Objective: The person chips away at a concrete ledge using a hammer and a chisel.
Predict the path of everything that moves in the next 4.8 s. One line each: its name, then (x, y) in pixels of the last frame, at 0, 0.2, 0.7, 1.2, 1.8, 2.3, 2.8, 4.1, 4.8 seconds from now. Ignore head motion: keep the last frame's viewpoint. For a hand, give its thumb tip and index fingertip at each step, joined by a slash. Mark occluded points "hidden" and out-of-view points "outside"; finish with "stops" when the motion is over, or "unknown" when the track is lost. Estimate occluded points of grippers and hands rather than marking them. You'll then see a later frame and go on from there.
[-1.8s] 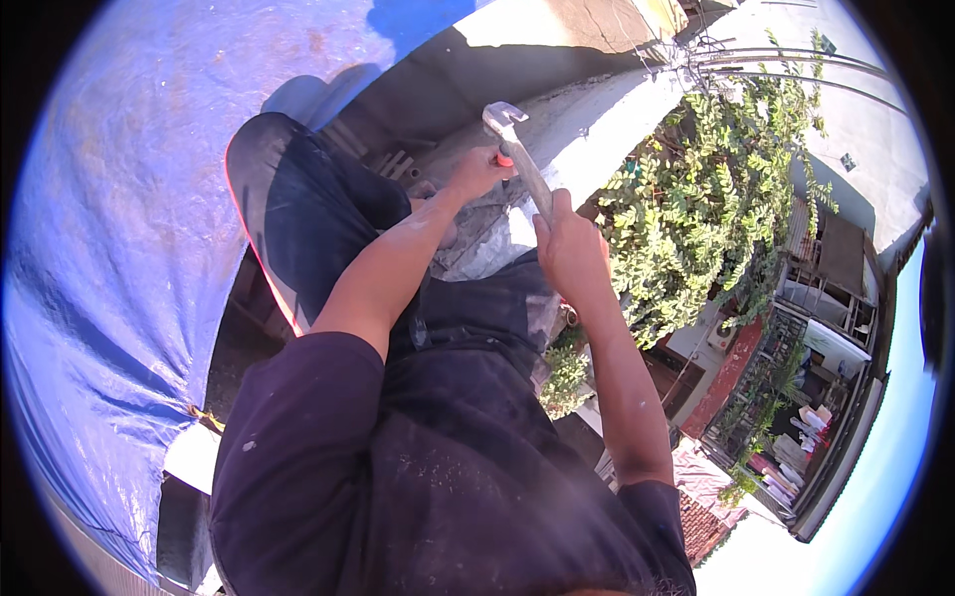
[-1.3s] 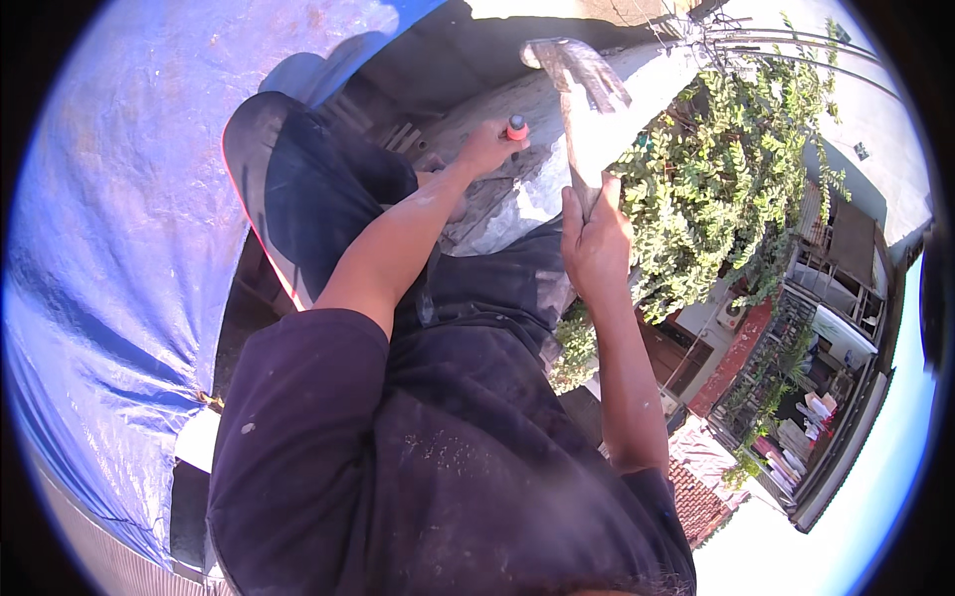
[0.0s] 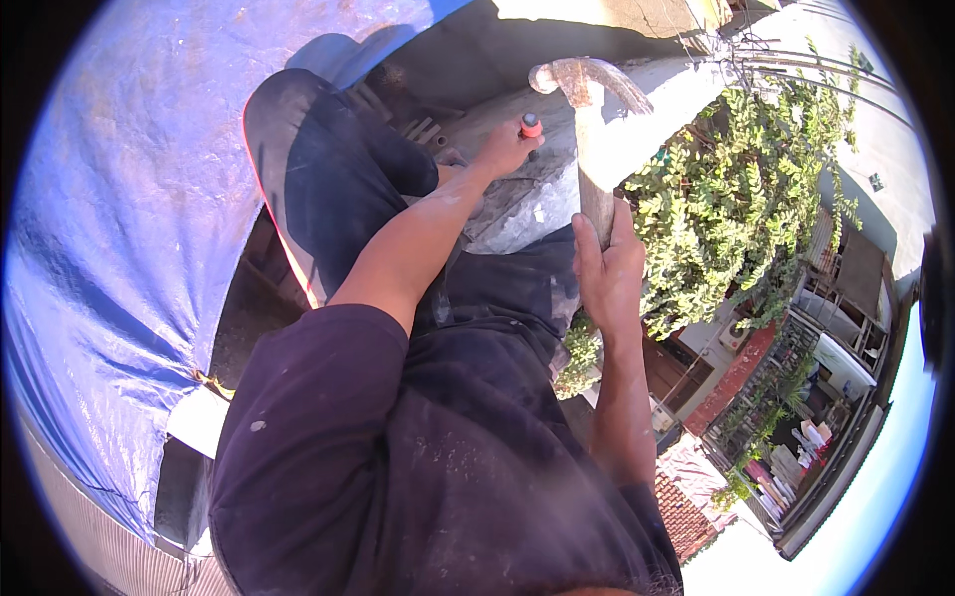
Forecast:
claw hammer with wooden handle: (592, 152) (635, 119) (623, 131) (598, 151) (591, 142) (574, 171) (666, 248) (742, 273) (652, 202)
chisel with orange handle: (531, 131) (535, 133) (525, 136) (510, 146) (508, 137) (503, 157) (590, 113) (605, 137) (608, 135)
left hand: (543, 140)/(535, 130) (544, 143)/(538, 133) (536, 145)/(531, 132) (515, 152)/(511, 141) (518, 142)/(518, 135) (511, 168)/(507, 154) (599, 127)/(602, 119) (608, 151)/(612, 136) (612, 147)/(610, 136)
right hand: (580, 218)/(595, 203) (609, 199)/(624, 183) (598, 196)/(619, 192) (585, 211)/(601, 216) (580, 205)/(589, 206) (576, 217)/(594, 219) (639, 270)/(627, 277) (699, 297)/(692, 285) (633, 248)/(645, 254)

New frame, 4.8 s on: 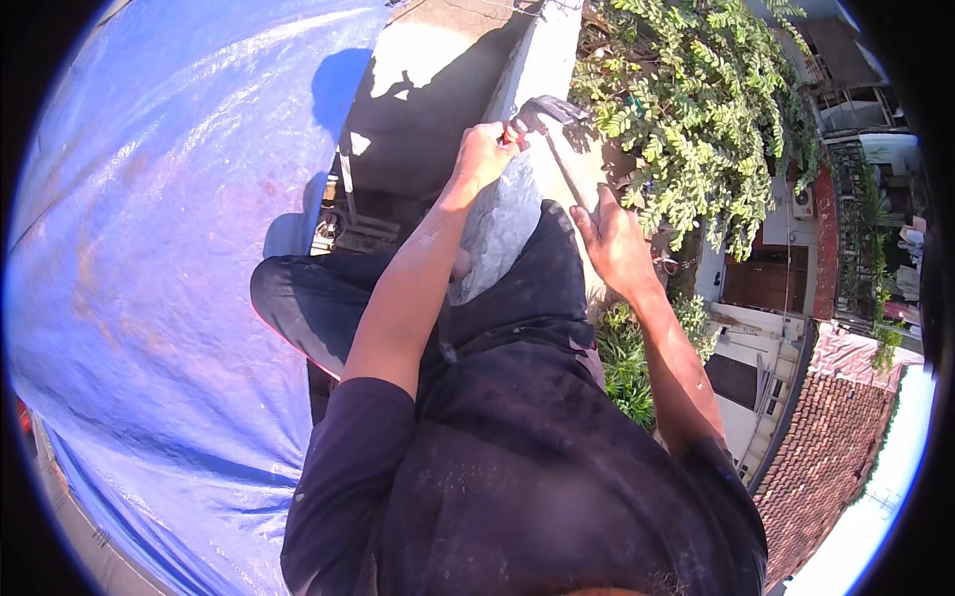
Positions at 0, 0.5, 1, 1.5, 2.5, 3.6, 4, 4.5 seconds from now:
claw hammer with wooden handle: (564, 161) (576, 152) (592, 149) (539, 98) (524, 136) (535, 96) (538, 105) (528, 145)
chisel with orange handle: (512, 136) (474, 157) (482, 136) (484, 141) (497, 140) (478, 159) (484, 154) (486, 154)
left hand: (522, 142)/(515, 135) (487, 160)/(482, 156) (491, 141)/(494, 138) (496, 150)/(493, 143) (510, 146)/(501, 138) (491, 160)/(485, 150) (497, 157)/(491, 148) (500, 158)/(494, 148)
right hand: (575, 210)/(598, 204) (573, 211)/(589, 196) (580, 206)/(595, 205) (541, 164)/(557, 146) (549, 174)/(574, 167) (548, 163)/(563, 152) (535, 181)/(552, 161) (540, 195)/(559, 174)

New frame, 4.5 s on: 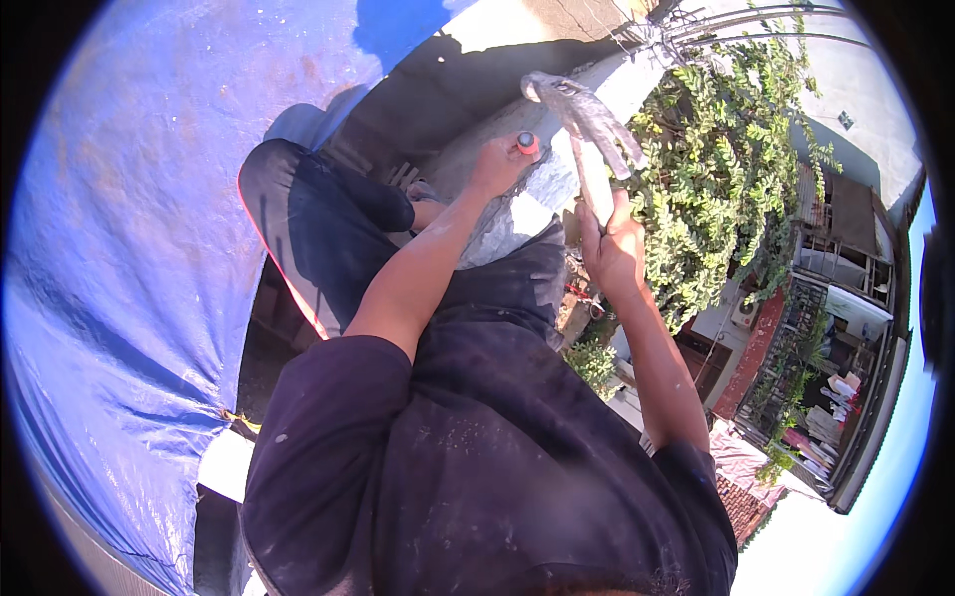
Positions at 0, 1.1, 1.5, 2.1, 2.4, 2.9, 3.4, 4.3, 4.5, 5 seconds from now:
claw hammer with wooden handle: (591, 164) (562, 172) (566, 182) (614, 153) (657, 96) (574, 101) (572, 118) (564, 156) (655, 101) (646, 111)
chisel with orange handle: (527, 146) (526, 149) (526, 156) (528, 146) (505, 134) (505, 138) (514, 142) stops
left hand: (539, 156)/(536, 145) (537, 161)/(530, 146) (536, 162)/(531, 150) (532, 156)/(534, 142) (517, 145)/(517, 134) (518, 153)/(517, 143) (527, 150)/(522, 137) (535, 155)/(528, 142) (531, 157)/(524, 144) (528, 157)/(523, 145)
right hand: (579, 210)/(601, 201) (571, 221)/(594, 214) (572, 220)/(593, 218) (594, 209)/(603, 209) (632, 158)/(633, 160) (589, 156)/(602, 154) (585, 165)/(602, 165) (572, 193)/(590, 187) (617, 157)/(626, 161) (608, 170)/(622, 165)

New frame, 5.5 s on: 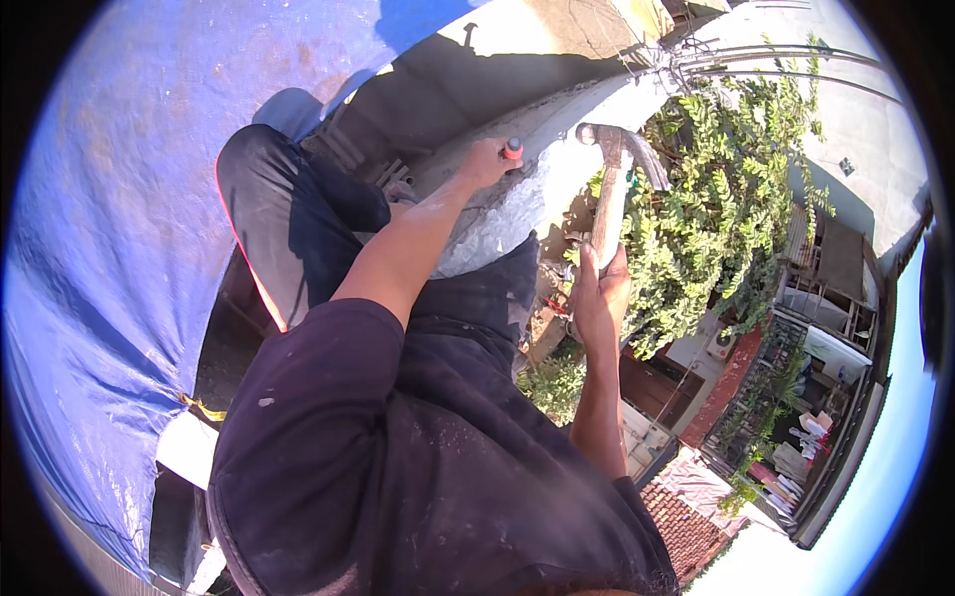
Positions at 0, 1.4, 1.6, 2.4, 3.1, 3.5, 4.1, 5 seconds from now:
claw hammer with wooden handle: (610, 201) (695, 232) (707, 213) (699, 168) (609, 169) (682, 183) (667, 215) (605, 207)
chisel with orange handle: (512, 152) (566, 130) (575, 136) (564, 130) (563, 134) (558, 133) (545, 116) (541, 160)
left hand: (519, 162)/(516, 148) (568, 143)/(573, 135) (571, 148)/(575, 139) (566, 142)/(570, 135) (557, 145)/(564, 141) (560, 146)/(563, 137) (549, 127)/(554, 124) (534, 168)/(538, 156)
right hand: (582, 246)/(588, 250) (655, 267)/(642, 265) (645, 235)/(649, 233) (650, 215)/(652, 219) (605, 207)/(617, 216) (622, 209)/(637, 212) (634, 251)/(625, 255) (595, 252)/(610, 256)

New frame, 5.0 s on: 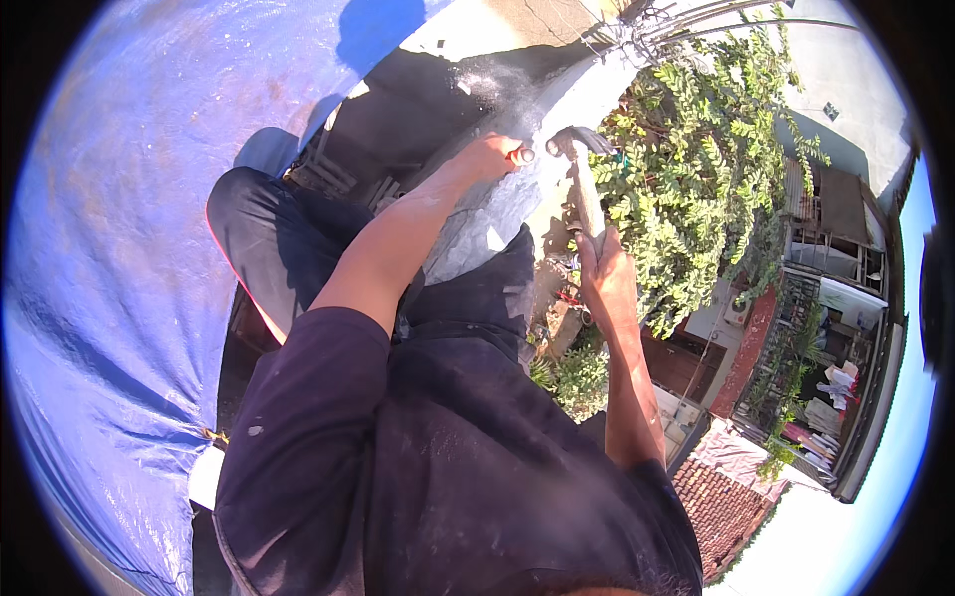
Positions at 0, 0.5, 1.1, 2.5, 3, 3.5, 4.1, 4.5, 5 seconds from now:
claw hammer with wooden handle: (586, 191) (595, 234) (576, 270) (656, 192) (600, 173) (600, 176) (640, 223) (617, 251) (600, 203)
chisel with orange handle: (521, 155) (487, 121) (517, 126) (541, 133) (542, 133) (553, 145) (534, 123) (502, 111) (505, 137)
left hand: (515, 165)/(517, 152) (495, 131)/(497, 123) (525, 138)/(522, 133) (545, 147)/(543, 137) (550, 150)/(548, 137) (555, 162)/(552, 146) (540, 140)/(526, 131) (513, 123)/(504, 119) (517, 146)/(507, 139)
right hand: (584, 236)/(600, 238) (577, 278)/(576, 284) (558, 307)/(554, 315) (609, 233)/(615, 230) (584, 224)/(598, 234) (588, 225)/(601, 236) (606, 262)/(607, 263) (594, 281)/(588, 292) (580, 248)/(579, 259)

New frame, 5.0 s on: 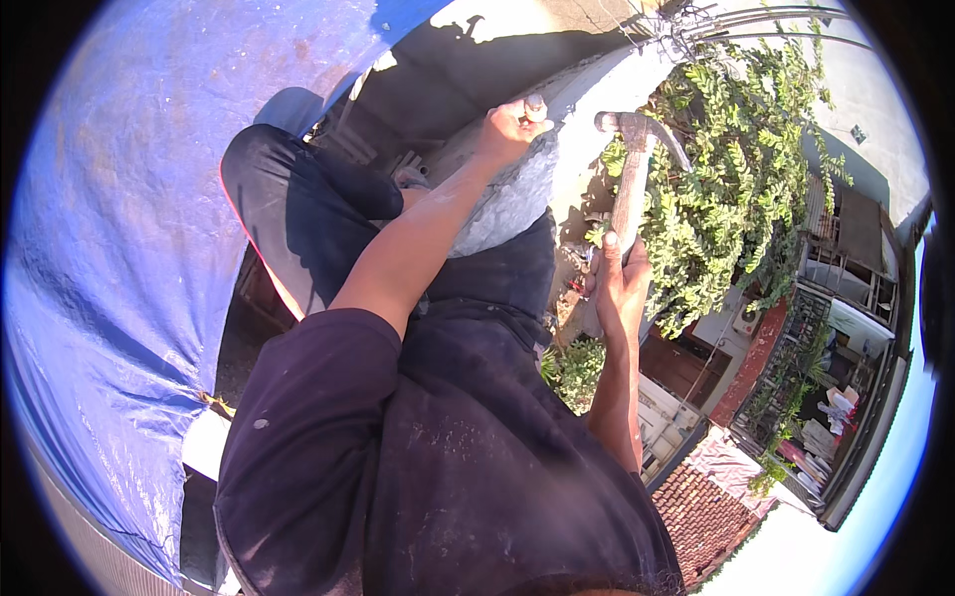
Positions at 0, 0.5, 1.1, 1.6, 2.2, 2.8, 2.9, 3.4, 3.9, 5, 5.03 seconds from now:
claw hammer with wooden handle: (631, 186) (572, 149) (631, 169) (727, 81) (720, 85) (754, 69) (769, 70) (733, 44) (668, 66) (623, 55) (594, 70)
chisel with orange handle: (534, 113) (525, 145) (534, 87) (557, 100) (550, 94) (550, 93) (556, 94) (550, 95) (528, 83) (541, 100) (542, 99)
left hand: (546, 123)/(536, 115) (530, 151)/(523, 134) (540, 101)/(545, 99) (571, 113)/(562, 103) (548, 105)/(555, 99) (553, 107)/(558, 98) (552, 105)/(557, 98) (547, 105)/(551, 99) (539, 89)/(533, 92) (548, 104)/(544, 102) (549, 103)/(546, 101)
right hand: (608, 230)/(605, 242) (586, 201)/(605, 202) (615, 215)/(613, 231) (672, 140)/(678, 143) (677, 133)/(680, 145) (712, 122)/(704, 129) (703, 119)/(703, 125) (684, 103)/(688, 113) (655, 120)/(664, 144) (606, 109)/(627, 118) (601, 121)/(623, 129)

